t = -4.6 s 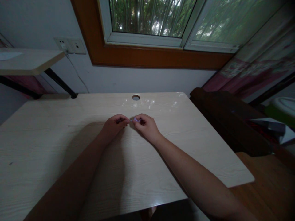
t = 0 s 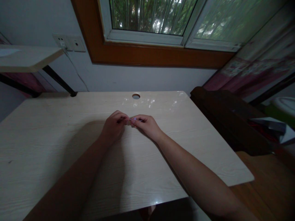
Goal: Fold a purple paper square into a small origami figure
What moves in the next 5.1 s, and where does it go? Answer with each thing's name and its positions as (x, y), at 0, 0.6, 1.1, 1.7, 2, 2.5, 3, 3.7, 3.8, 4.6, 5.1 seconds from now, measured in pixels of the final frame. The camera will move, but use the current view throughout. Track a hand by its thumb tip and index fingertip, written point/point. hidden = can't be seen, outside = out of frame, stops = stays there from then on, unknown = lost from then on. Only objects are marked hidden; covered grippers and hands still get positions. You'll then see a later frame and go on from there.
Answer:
right hand: (132, 121)/(130, 122) (132, 122)/(130, 122) (132, 121)/(130, 121) (131, 122)/(131, 119) (133, 120)/(133, 115) (133, 120)/(133, 115) (134, 119)/(133, 115) (134, 118)/(133, 118) (133, 118)/(133, 118) (133, 120)/(132, 120) (132, 121)/(131, 120)

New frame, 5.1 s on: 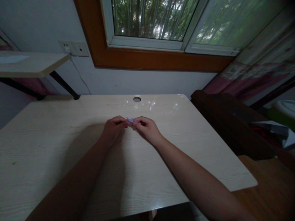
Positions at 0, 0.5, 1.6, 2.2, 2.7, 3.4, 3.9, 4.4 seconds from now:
left hand: (130, 122)/(129, 125) (129, 121)/(128, 122) (128, 120)/(127, 122) (131, 121)/(130, 121) (130, 120)/(128, 117) (129, 120)/(128, 120) (129, 120)/(129, 120) (131, 121)/(130, 121)

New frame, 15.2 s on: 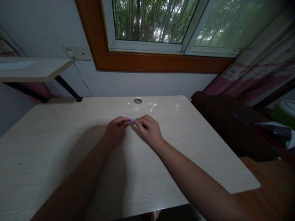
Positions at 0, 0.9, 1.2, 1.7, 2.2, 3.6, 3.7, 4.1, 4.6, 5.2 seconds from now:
purple origami paper: (132, 122) (132, 124) (132, 124) (132, 123) (133, 122) (132, 126) (133, 126) (135, 127) (135, 128) (131, 122)
left hand: (131, 122)/(132, 121) (131, 123)/(131, 123) (131, 123)/(131, 123) (131, 123)/(130, 122) (130, 122)/(130, 119) (131, 124)/(131, 123) (131, 125)/(131, 124) (133, 126)/(133, 126) (133, 128)/(134, 128) (129, 123)/(129, 123)

